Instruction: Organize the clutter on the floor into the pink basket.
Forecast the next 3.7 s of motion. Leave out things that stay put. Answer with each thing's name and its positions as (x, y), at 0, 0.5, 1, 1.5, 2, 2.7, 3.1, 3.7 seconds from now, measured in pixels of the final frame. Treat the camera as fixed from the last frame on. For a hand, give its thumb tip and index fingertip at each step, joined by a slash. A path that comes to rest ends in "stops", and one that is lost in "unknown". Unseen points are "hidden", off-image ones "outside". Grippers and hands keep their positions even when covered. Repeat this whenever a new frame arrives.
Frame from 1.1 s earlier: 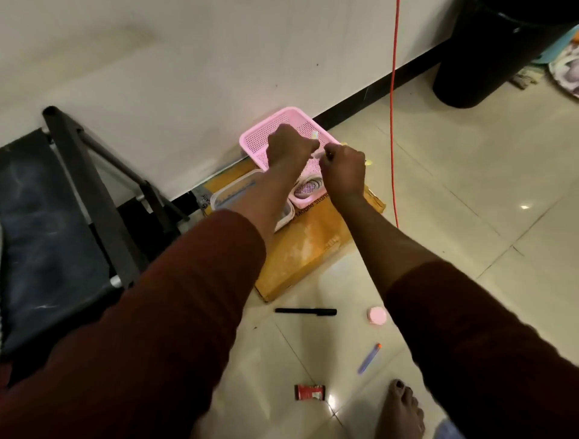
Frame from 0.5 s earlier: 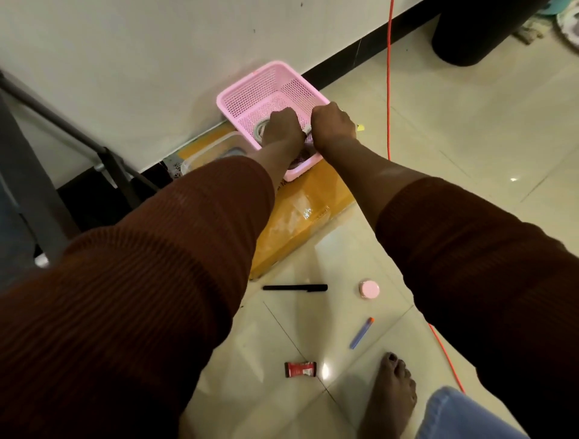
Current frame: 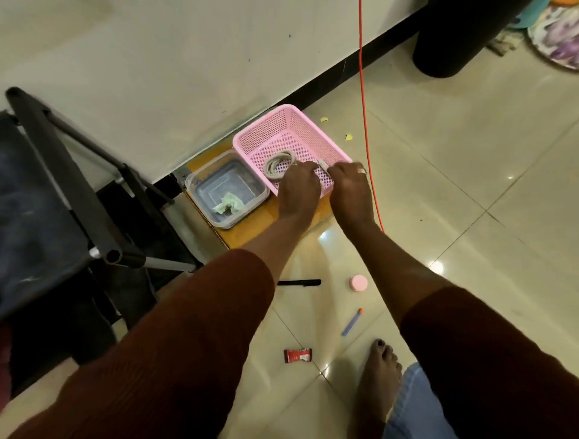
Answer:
red candy packet: (298, 356) (298, 356) (302, 360) (300, 242) (272, 134) (270, 151) stops
small round pink container: (359, 282) (359, 282) (349, 258) (336, 226) (321, 192) (302, 149) stops
black pen: (294, 282) (294, 282) (294, 282) (294, 282) (294, 282) (294, 282) (292, 283) (309, 286)
blue foam dart with orange tip: (352, 322) (352, 322) (352, 322) (352, 322) (352, 322) (352, 322) (346, 310) (336, 291)
left hand: (312, 174)/(313, 168) (308, 333)/(301, 312) (301, 367)/(298, 359) (301, 247)/(299, 241) (267, 134)/(262, 127) (322, 231)/(323, 224) (294, 281)/(299, 262) (312, 305)/(304, 298)
right hand: (336, 186)/(332, 174) (352, 294)/(360, 277) (352, 292)/(348, 283) (325, 238)/(323, 219) (302, 146)/(298, 133) (349, 228)/(346, 215) (346, 308)/(357, 304) (340, 294)/(337, 289)

